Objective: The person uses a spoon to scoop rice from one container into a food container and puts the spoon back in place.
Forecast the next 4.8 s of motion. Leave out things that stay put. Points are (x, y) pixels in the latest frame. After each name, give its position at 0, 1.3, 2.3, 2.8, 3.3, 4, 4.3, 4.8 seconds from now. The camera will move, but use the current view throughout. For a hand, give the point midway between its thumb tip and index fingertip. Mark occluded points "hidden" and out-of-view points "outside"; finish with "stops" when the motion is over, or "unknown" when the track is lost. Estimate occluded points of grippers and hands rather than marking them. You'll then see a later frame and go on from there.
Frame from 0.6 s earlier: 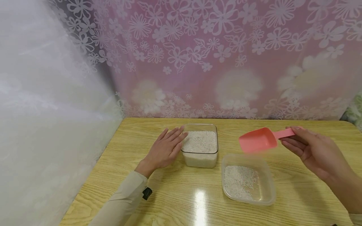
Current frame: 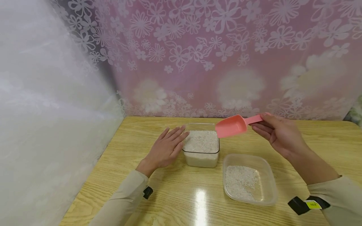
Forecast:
pink plastic scoop: (235, 126) (206, 137) (203, 139) (203, 139) (206, 139) (223, 135) (239, 139) (262, 154)
right hand: (263, 115) (223, 125) (220, 128) (222, 128) (228, 127) (247, 126) (265, 131) (289, 145)

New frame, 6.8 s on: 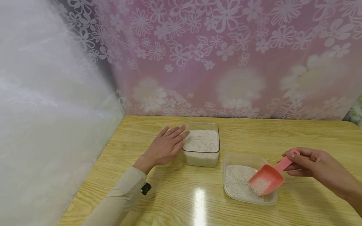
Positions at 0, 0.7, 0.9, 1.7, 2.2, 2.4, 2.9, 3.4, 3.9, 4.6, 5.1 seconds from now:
pink plastic scoop: (270, 176) (274, 179) (274, 178) (261, 141) (240, 128) (234, 126) (221, 127) (212, 131) (209, 137) (204, 141) (204, 141)
right hand: (289, 155) (289, 154) (288, 154) (288, 129) (266, 118) (259, 116) (243, 114) (231, 118) (225, 122) (219, 126) (219, 127)

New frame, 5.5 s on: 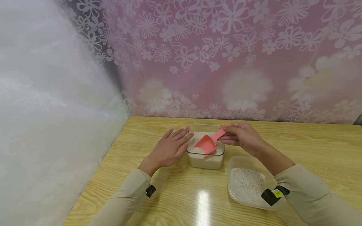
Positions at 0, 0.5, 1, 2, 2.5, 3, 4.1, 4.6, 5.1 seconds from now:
pink plastic scoop: (209, 143) (211, 139) (216, 137) (253, 146) (273, 160) (277, 166) (281, 170) (280, 167) (279, 164)
right hand: (225, 128) (230, 127) (237, 124) (276, 133) (295, 144) (297, 148) (296, 147) (296, 144) (296, 143)

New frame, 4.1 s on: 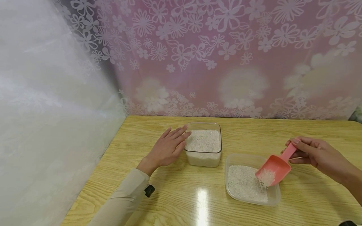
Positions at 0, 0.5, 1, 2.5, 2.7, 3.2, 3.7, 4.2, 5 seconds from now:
pink plastic scoop: (277, 167) (276, 164) (276, 161) (214, 133) (210, 135) (203, 140) (202, 141) (203, 141) (218, 134)
right hand: (292, 144) (292, 142) (292, 140) (233, 120) (227, 121) (218, 126) (217, 127) (221, 126) (240, 122)

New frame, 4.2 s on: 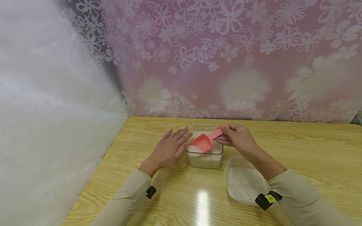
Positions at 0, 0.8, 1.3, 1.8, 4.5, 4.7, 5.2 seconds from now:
pink plastic scoop: (205, 142) (219, 135) (240, 134) (263, 146) hidden hidden (281, 157)
right hand: (222, 128) (242, 123) (264, 125) (289, 135) unknown

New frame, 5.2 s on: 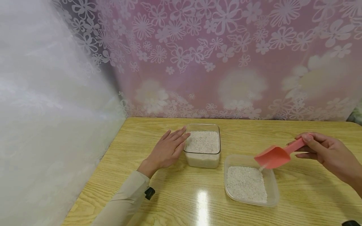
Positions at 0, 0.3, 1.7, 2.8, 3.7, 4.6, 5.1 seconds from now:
pink plastic scoop: (277, 156) (279, 157) (230, 129) (206, 140) (203, 141) (208, 138) (213, 135)
right hand: (302, 139) (304, 140) (254, 115) (221, 126) (220, 127) (230, 126) (235, 124)

